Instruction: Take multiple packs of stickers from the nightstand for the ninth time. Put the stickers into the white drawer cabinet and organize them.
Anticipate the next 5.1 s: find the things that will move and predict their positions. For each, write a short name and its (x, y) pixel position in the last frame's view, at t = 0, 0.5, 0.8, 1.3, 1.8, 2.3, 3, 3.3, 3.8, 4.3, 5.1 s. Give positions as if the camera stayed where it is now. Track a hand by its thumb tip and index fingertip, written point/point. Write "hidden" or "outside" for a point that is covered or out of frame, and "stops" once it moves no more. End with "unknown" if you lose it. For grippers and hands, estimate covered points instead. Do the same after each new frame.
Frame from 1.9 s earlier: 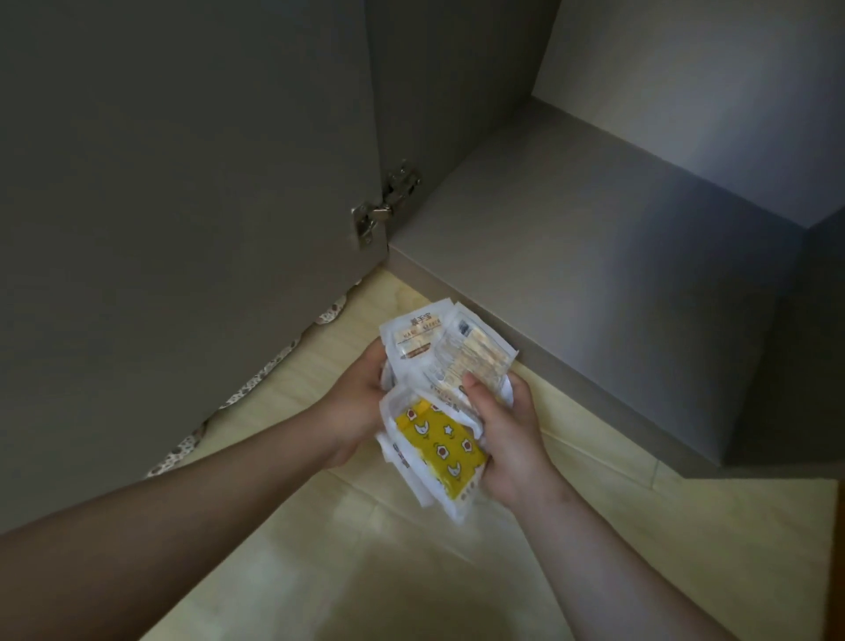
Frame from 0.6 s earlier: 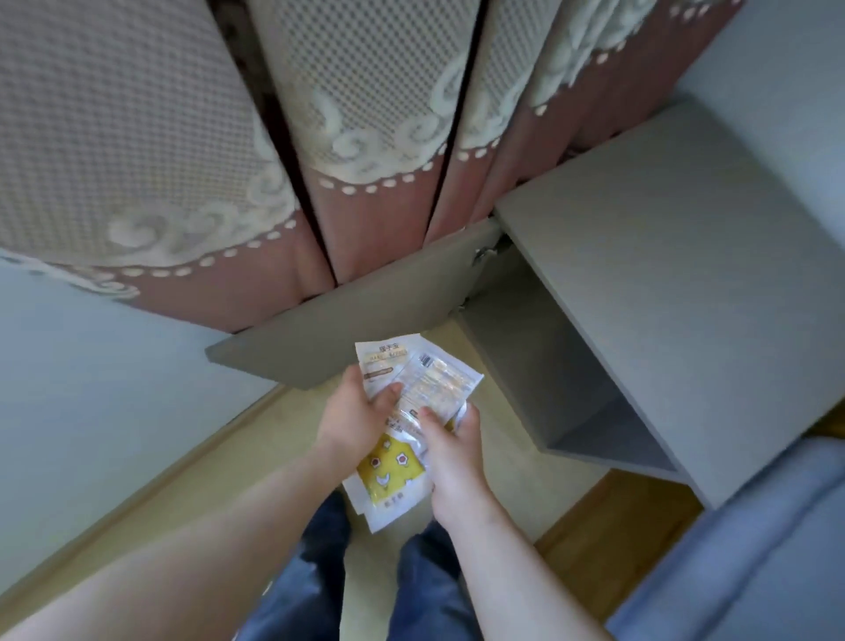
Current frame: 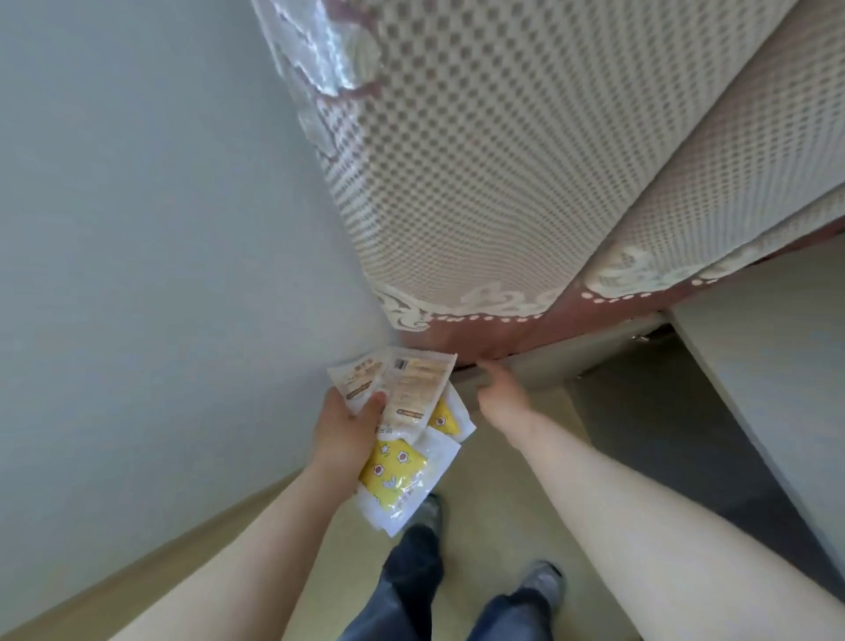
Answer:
bunch of yellow and white sticker packs: (403, 430) (417, 438) (511, 496) (679, 545) outside hidden hidden hidden hidden hidden hidden
gray nightstand door: (561, 359) (572, 374) (584, 425) (699, 466) outside outside hidden hidden hidden hidden hidden
left hand: (378, 389)/(366, 388) (395, 393)/(384, 395) (497, 445)/(475, 442) (675, 491)/(637, 474) (814, 391)/(745, 376) unknown
right hand: (487, 389)/(475, 357) (470, 428)/(470, 407) (558, 507)/(556, 501) (757, 577)/(743, 562) outside unknown

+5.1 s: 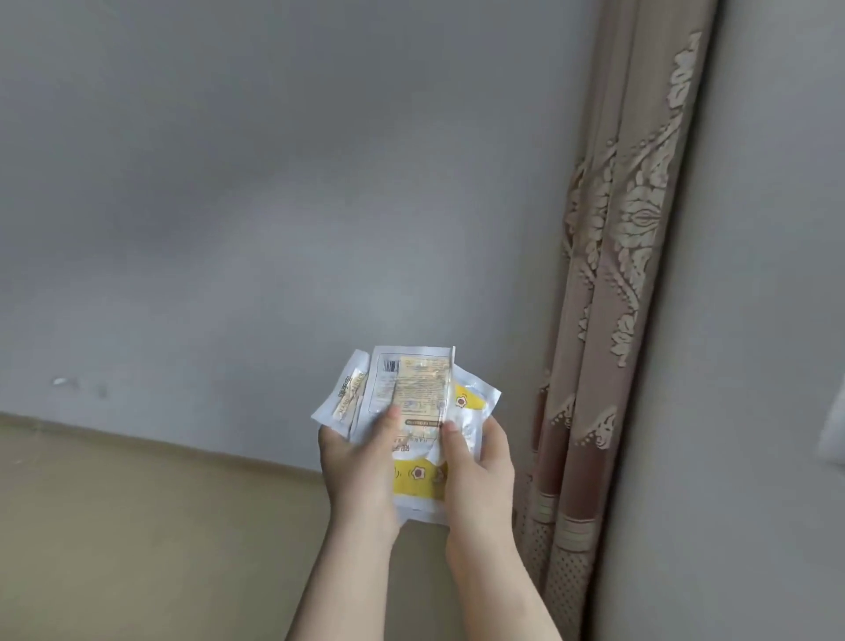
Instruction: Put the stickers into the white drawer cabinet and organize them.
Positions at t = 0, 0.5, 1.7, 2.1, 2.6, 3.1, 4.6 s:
bunch of yellow and white sticker packs: (412, 423) (315, 362) (62, 304) outside outside outside hidden
left hand: (396, 403)/(370, 395) (302, 355)/(284, 355) (49, 299)/(31, 302) outside outside outside unknown
right hand: (447, 420)/(449, 401) (334, 358)/(336, 351) (76, 297)/(78, 291) outside outside outside unknown

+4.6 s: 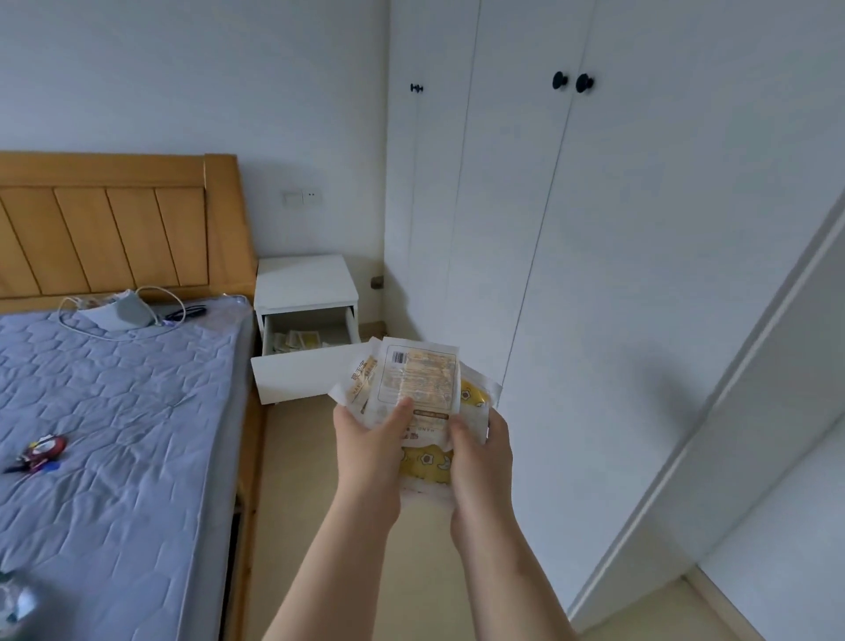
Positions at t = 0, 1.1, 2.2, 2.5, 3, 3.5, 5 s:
bunch of yellow and white sticker packs: (417, 404) (309, 271) (303, 325) (313, 323) (316, 336) (312, 335) (314, 328)
left hand: (409, 397)/(379, 388) (310, 266)/(290, 272) (302, 319)/(289, 323) (315, 315)/(305, 317) (315, 336)/(306, 327) (308, 335)/(300, 326) (307, 328)/(303, 320)
right hand: (448, 416)/(457, 393) (322, 266)/(321, 261) (326, 333)/(323, 336) (315, 309)/(321, 305) (323, 327)/(323, 326) (335, 316)/(333, 314) (318, 329)/(319, 325)

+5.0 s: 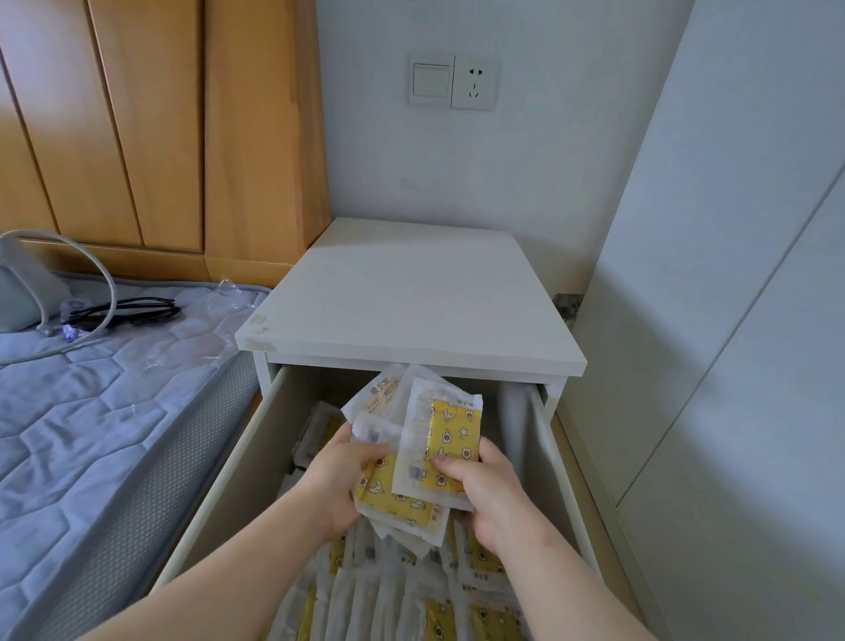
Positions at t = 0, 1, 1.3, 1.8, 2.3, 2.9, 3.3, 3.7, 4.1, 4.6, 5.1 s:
bunch of yellow and white sticker packs: (415, 456) (393, 454) (395, 473) (398, 475) (410, 467) (426, 452) (406, 467) (412, 455) (406, 431) (394, 439) (382, 439)
left hand: (391, 452)/(386, 413) (361, 430)/(363, 429) (375, 442)/(378, 442) (378, 443)/(382, 447) (376, 444)/(378, 446) (380, 447)/(378, 434) (376, 440)/(379, 430) (385, 437)/(385, 436) (355, 402)/(354, 405) (333, 415)/(336, 417) (331, 410)/(331, 412)
right hand: (428, 463)/(435, 443) (421, 466)/(422, 451) (410, 462)/(424, 442) (420, 480)/(418, 479) (433, 454)/(436, 444) (453, 448)/(465, 445) (416, 475)/(430, 464) (417, 460)/(421, 456) (437, 439)/(442, 430) (449, 439)/(453, 439) (433, 441)/(448, 434)

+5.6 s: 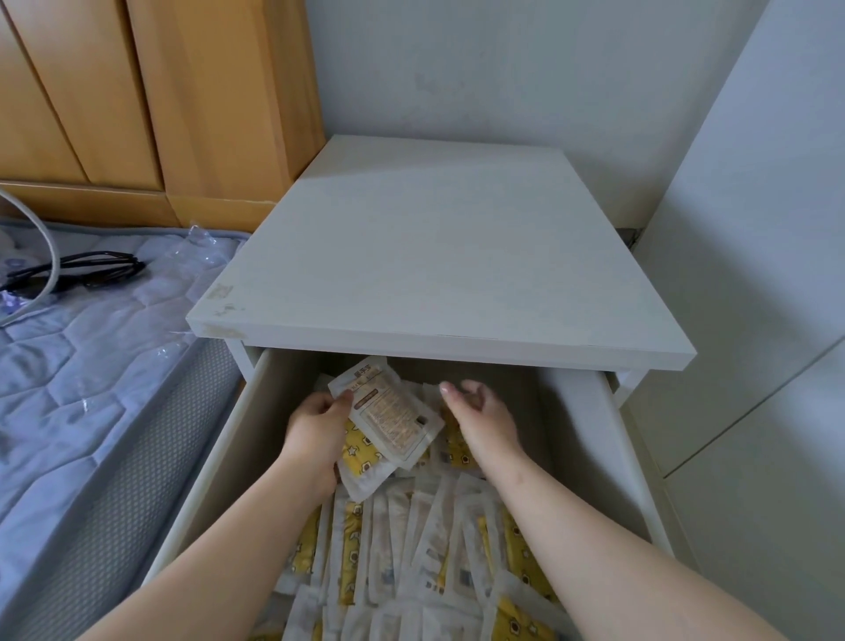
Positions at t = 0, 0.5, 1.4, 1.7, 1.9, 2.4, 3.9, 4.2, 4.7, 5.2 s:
bunch of yellow and white sticker packs: (385, 426) (450, 411) (475, 425) (468, 430) (468, 430) (468, 430) (454, 429) (452, 427) stops
left hand: (350, 389)/(356, 395) (413, 407)/(395, 386) (450, 427)/(458, 426) (490, 496)/(488, 477) (510, 582)/(485, 545) (511, 597)/(505, 539) (386, 399)/(398, 370) (428, 402)/(422, 360) (431, 382)/(429, 369) (436, 393)/(440, 359)
right hand: (441, 383)/(460, 377) (518, 386)/(517, 388) (505, 453)/(495, 427) (527, 486)/(507, 454) (542, 508)/(516, 473) (537, 505)/(522, 472) (528, 432)/(537, 403) (478, 421)/(481, 390) (471, 406)/(487, 380) (466, 403)/(482, 379)

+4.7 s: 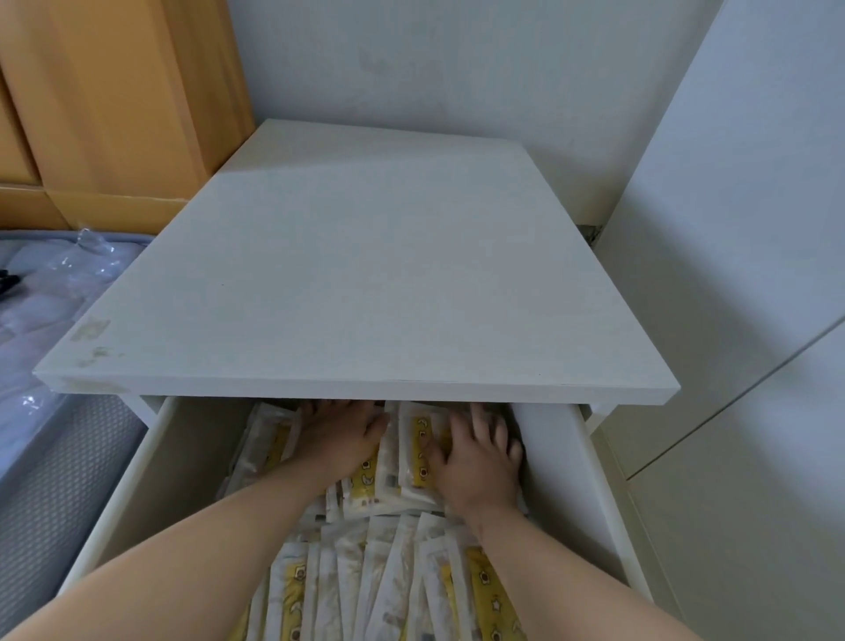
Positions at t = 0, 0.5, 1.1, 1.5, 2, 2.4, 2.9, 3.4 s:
bunch of yellow and white sticker packs: (407, 453) (405, 457) (394, 570) (394, 570) (394, 570) (394, 570) hidden hidden
white drawer: (363, 568) (363, 568) (363, 568) (363, 568) (368, 568) (377, 496) (384, 451) (387, 424)
left hand: (386, 407)/(384, 390) (391, 421)/(395, 380) (363, 544)/(373, 470) outside outside outside (382, 510)/(361, 336) (399, 439)/(377, 326)
right hand: (431, 432)/(448, 400) (424, 430)/(443, 399) (430, 559)/(453, 494) outside outside outside (404, 522)/(445, 364) (419, 435)/(445, 332)

